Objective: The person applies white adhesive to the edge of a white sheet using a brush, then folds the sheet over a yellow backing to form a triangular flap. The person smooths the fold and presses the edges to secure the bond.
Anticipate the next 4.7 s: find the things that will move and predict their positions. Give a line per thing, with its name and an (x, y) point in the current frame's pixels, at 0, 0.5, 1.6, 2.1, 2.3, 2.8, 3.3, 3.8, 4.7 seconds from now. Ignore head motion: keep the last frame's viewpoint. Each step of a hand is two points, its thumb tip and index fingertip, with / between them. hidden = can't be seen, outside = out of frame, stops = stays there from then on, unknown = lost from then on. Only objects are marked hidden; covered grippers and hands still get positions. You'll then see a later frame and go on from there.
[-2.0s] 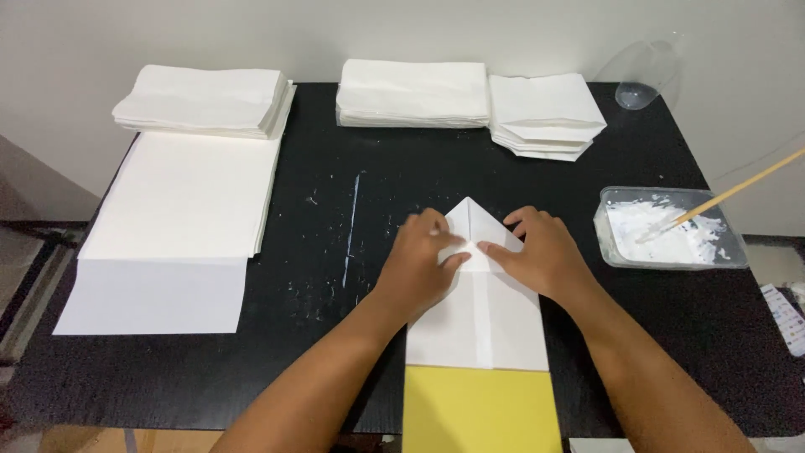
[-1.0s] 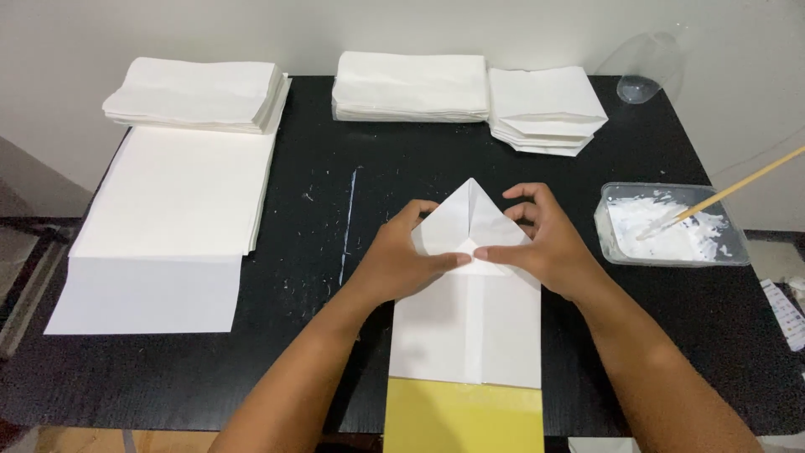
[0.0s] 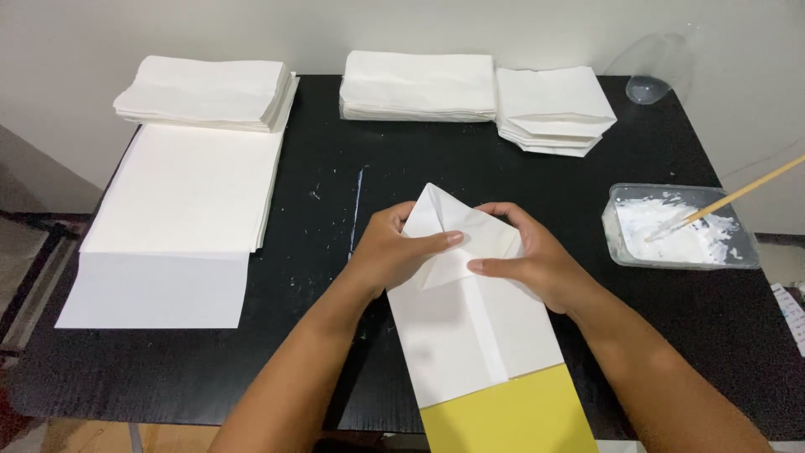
white folded paper sleeve on yellow backing board: (482, 330) (478, 341) (479, 349) (485, 344) (484, 348) (484, 349) (485, 346) (490, 340) (493, 337)
left hand: (460, 238)/(443, 218) (448, 219)/(438, 219) (448, 229)/(448, 226) (456, 240)/(452, 240) (459, 244)/(456, 237) (456, 253)/(450, 246) (456, 234)/(463, 236) (453, 233)/(463, 215) (458, 235)/(462, 210)
right hand: (468, 266)/(473, 215) (459, 276)/(461, 223) (451, 285)/(453, 226) (461, 278)/(463, 221) (455, 284)/(454, 225) (458, 285)/(458, 224) (460, 277)/(461, 218) (471, 265)/(473, 209) (479, 259)/(481, 204)

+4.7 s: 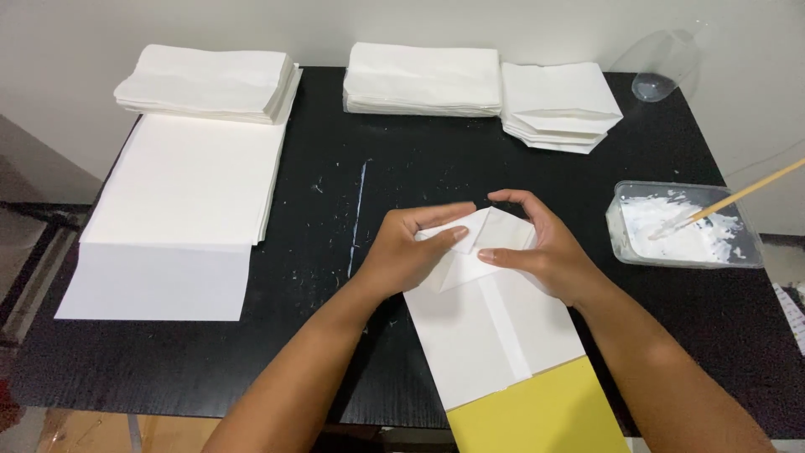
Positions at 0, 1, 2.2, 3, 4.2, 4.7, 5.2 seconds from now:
white folded paper sleeve on yellow backing board: (497, 332) (494, 340) (482, 351) (482, 346) (488, 345) (481, 340) (481, 339)
left hand: (463, 230)/(468, 205) (478, 261)/(468, 249) (487, 288)/(477, 276) (480, 278)/(473, 265) (454, 228)/(463, 260) (466, 253)/(464, 248) (470, 244)/(457, 194)
right hand: (484, 254)/(487, 199) (486, 242)/(489, 217) (489, 262)/(480, 260) (504, 231)/(484, 225) (488, 263)/(487, 218) (483, 255)/(483, 215) (488, 245)/(490, 206)

